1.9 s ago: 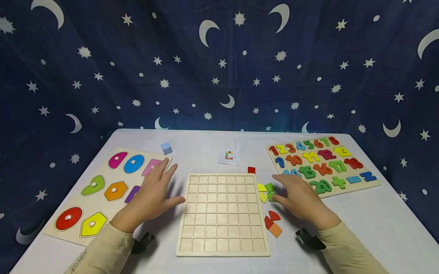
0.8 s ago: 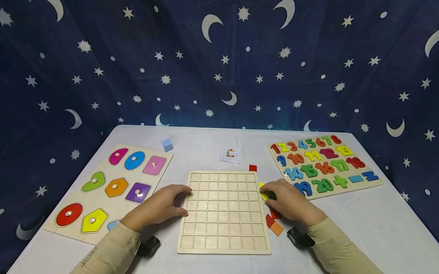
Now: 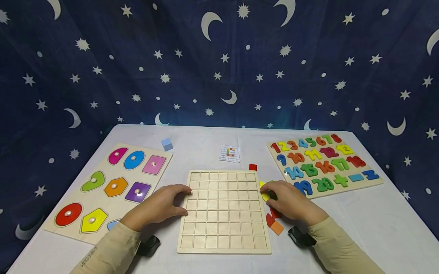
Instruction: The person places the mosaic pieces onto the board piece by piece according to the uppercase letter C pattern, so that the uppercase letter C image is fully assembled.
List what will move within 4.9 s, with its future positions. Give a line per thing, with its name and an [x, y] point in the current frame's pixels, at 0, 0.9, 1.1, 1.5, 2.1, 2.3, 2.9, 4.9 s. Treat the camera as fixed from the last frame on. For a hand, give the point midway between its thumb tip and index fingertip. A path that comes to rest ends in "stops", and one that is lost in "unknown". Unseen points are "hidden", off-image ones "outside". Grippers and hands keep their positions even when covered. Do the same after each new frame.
yellow quarter-circle tile: [265, 197] [266, 196] [261, 194] [243, 188] [225, 183] [220, 183] [214, 185] [214, 186]
right hand: [265, 198] [267, 197] [262, 195] [244, 189] [226, 183] [221, 184] [215, 185] [248, 168]

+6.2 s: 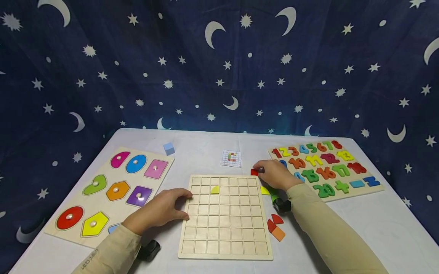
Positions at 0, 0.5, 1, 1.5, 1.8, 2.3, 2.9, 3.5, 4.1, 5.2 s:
red square tile: [254, 172] [257, 172] [260, 171] [254, 172] [249, 174] [242, 179] [230, 187] [226, 190] stops
right hand: [258, 173] [261, 173] [263, 171] [257, 171] [253, 174] [245, 179] [233, 187] [228, 189] [226, 189] [243, 178]

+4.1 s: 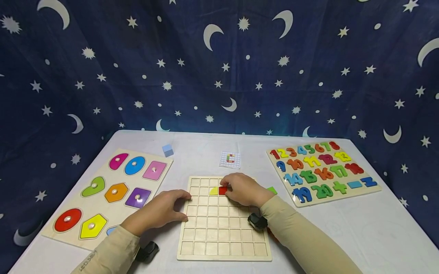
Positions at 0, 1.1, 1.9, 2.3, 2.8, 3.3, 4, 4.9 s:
yellow quarter-circle tile: [262, 192] [262, 192] [262, 192] [262, 192] [262, 191] [262, 190] [258, 188] [239, 188]
right hand: [225, 190] [242, 179] [261, 184] [264, 190] [262, 191] [261, 191] [257, 188] [239, 188]

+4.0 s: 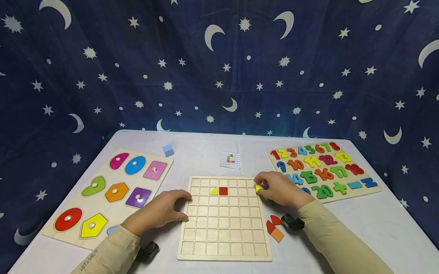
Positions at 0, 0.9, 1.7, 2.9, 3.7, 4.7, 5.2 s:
yellow quarter-circle tile: [259, 188] [239, 188] [233, 190] stops
right hand: [258, 188] [239, 188] [232, 190] [232, 192] [236, 195] [259, 191] [272, 190]

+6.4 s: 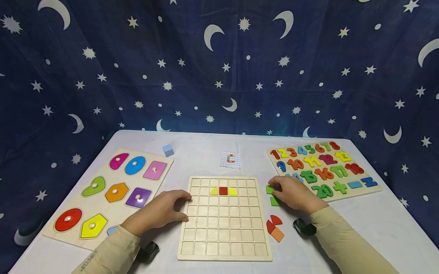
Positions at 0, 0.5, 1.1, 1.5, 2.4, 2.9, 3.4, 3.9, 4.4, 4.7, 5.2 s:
green square tile: [270, 190] [265, 188] [244, 191] [231, 195] [217, 200] stops
right hand: [272, 191] [268, 189] [245, 192] [233, 194] [218, 199] [217, 200] [216, 200] [216, 200] [215, 198] [218, 197] [235, 193]

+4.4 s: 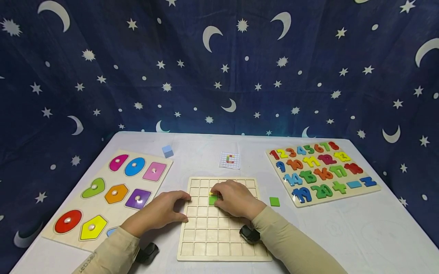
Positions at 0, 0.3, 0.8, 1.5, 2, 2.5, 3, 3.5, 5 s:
green square tile: [274, 202] [274, 202] [274, 202] [274, 202] [274, 202] [276, 202] [273, 200] [262, 197] [226, 201]
right hand: [215, 198] [218, 198] [235, 194] [264, 197] [273, 203] [277, 203] [275, 201] [263, 198] [227, 202]

